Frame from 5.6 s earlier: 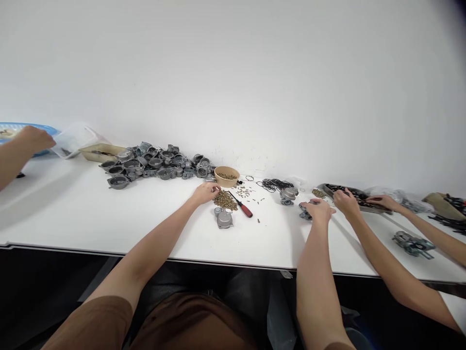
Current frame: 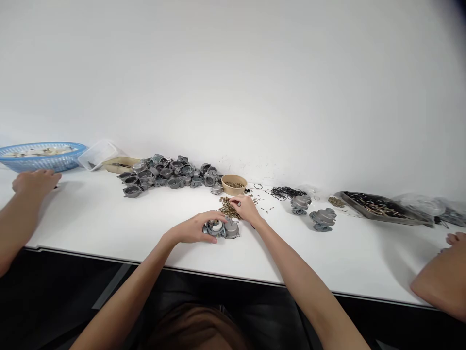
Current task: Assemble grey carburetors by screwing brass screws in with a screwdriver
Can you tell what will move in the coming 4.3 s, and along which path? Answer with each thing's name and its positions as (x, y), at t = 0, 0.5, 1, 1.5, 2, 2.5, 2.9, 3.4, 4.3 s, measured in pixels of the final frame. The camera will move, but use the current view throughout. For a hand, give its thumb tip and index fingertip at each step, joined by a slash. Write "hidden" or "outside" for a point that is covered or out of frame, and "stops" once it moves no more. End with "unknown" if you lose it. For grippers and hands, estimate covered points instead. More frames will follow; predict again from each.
grey carburetor cover: (231, 228) (231, 230) (240, 221) (214, 217) (217, 221) (214, 222) (211, 223) (215, 225) (216, 226)
small brass screw: hidden hidden hidden hidden hidden (220, 211) (220, 214) (221, 216) (223, 221)
left hand: (218, 241)/(228, 223) (236, 235)/(241, 221) (240, 229)/(244, 218) (218, 227)/(220, 212) (223, 230)/(225, 217) (220, 235)/(217, 214) (206, 224)/(214, 217) (212, 233)/(219, 223) (210, 232)/(218, 224)
right hand: (231, 203)/(227, 203) (232, 205)/(228, 205) (232, 201)/(233, 199) (232, 199)/(227, 200) (228, 204)/(223, 205) (224, 212)/(220, 212) (223, 214)/(222, 214) (224, 216)/(222, 216) (224, 221)/(224, 221)

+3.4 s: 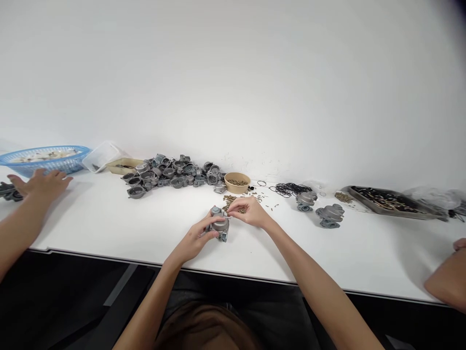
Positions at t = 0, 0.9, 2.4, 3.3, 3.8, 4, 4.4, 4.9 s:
red-handled screwdriver: (252, 218) (252, 218) (252, 218) (251, 210) (257, 188) (265, 183) (256, 191) (227, 194)
left hand: (218, 231)/(224, 221) (216, 230)/(223, 222) (220, 235)/(224, 222) (229, 236)/(220, 210) (227, 235)/(221, 212) (226, 235)/(221, 213) (227, 236)/(221, 213) (225, 239)/(219, 220)
right hand: (229, 214)/(227, 214) (229, 219)/(229, 219) (227, 232)/(217, 239) (253, 216)/(255, 213) (260, 192)/(262, 194) (266, 182)/(271, 179) (265, 180)/(267, 169) (228, 186)/(224, 180)

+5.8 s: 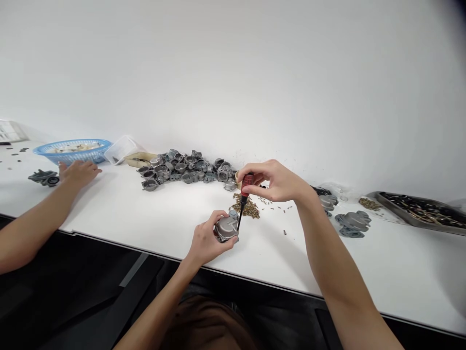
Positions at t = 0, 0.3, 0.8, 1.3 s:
right hand: (245, 190)/(239, 186) (245, 189)/(238, 185) (251, 187)/(227, 176) (244, 187)/(229, 176)

